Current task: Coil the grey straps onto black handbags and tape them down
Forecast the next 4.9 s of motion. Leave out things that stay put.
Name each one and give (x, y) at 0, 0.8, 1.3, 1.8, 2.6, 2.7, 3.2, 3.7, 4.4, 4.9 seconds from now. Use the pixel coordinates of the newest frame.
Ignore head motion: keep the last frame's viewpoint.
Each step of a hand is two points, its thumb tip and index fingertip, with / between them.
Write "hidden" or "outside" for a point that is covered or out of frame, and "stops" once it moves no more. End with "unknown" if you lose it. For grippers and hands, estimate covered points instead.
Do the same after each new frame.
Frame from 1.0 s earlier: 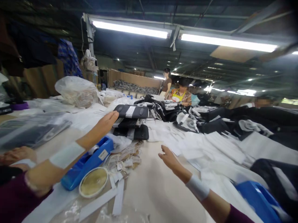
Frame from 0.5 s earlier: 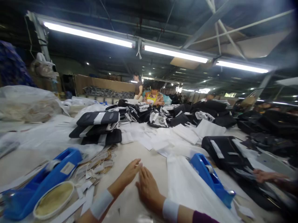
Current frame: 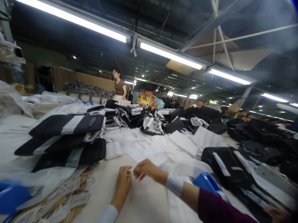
black handbag with gold clasp and coiled grey straps: (152, 126) (152, 126) (152, 126) (152, 127) (151, 119) (150, 117) (135, 121) outside outside outside
right hand: (134, 172)/(134, 177) (146, 138)/(145, 137) unknown

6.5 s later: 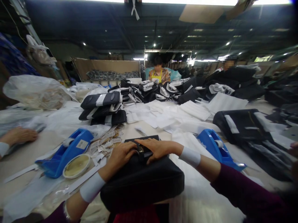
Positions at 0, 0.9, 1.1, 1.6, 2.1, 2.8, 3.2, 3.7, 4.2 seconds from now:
left hand: (135, 151)/(138, 150) (134, 165)/(135, 162) (134, 165)/(133, 162) (133, 168)/(144, 159) (136, 167)/(145, 165) (137, 166)/(145, 169) (138, 168)/(142, 170) (140, 168)/(142, 169) (135, 157)/(141, 155)
right hand: (147, 166)/(135, 140) (143, 153)/(137, 149) (142, 150)/(138, 147) (141, 149)/(137, 148) (141, 148)/(140, 146) (148, 151)/(147, 150) (148, 153)/(145, 153) (149, 153)/(146, 157) (148, 156)/(144, 159)

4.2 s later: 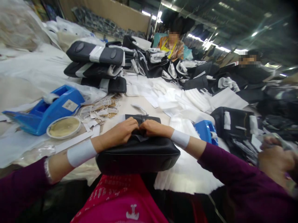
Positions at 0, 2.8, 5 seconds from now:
black handbag with gold clasp and coiled grey straps: (139, 146) (137, 139) (141, 133)
left hand: (134, 131)/(141, 130) (92, 129)/(99, 120) unknown
right hand: (146, 132)/(142, 133) (142, 155)/(137, 141) (158, 115)/(155, 112)

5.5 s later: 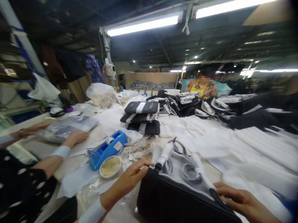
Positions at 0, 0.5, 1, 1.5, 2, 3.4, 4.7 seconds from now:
left hand: (149, 167)/(154, 166) (162, 183)/(157, 171) (162, 177)/(156, 167) (161, 178)/(154, 167) (157, 178)/(153, 169) (184, 195)/(185, 189) (181, 194)/(182, 186)

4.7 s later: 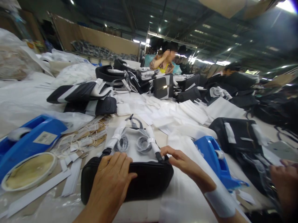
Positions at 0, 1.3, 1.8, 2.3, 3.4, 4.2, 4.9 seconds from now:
black handbag with gold clasp and coiled grey straps: (131, 164) (134, 168) (125, 164) (129, 166) (129, 165) (128, 166) (131, 160)
left hand: (132, 170)/(133, 163) (102, 173)/(101, 157) unknown
right hand: (165, 160)/(160, 161) (167, 156)/(160, 152) (153, 152)/(149, 152) (163, 166)/(165, 151) (150, 156)/(153, 162) (152, 154)/(149, 149) (134, 156)/(128, 154)

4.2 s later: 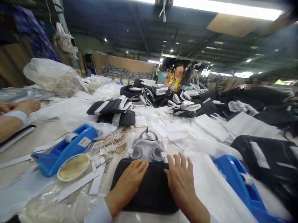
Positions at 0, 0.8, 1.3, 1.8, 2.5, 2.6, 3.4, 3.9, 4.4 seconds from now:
black handbag with gold clasp and coiled grey straps: (147, 173) (148, 168) (148, 164) (141, 159) (146, 168) stops
left hand: (134, 175)/(149, 164) (157, 138)/(155, 138) (153, 139)/(155, 139) (154, 142)/(156, 139) (154, 137)/(156, 138) (156, 137)/(156, 138) (156, 141)/(154, 138) (154, 140)/(152, 138) (154, 139)/(152, 138)
right hand: (169, 165)/(166, 159) (151, 164)/(146, 161) (145, 134)/(139, 132) (114, 129)/(101, 124) (151, 171)/(147, 160) (150, 173)/(146, 160) (149, 173)/(146, 165) (149, 172)/(148, 165) (150, 174)/(148, 162)

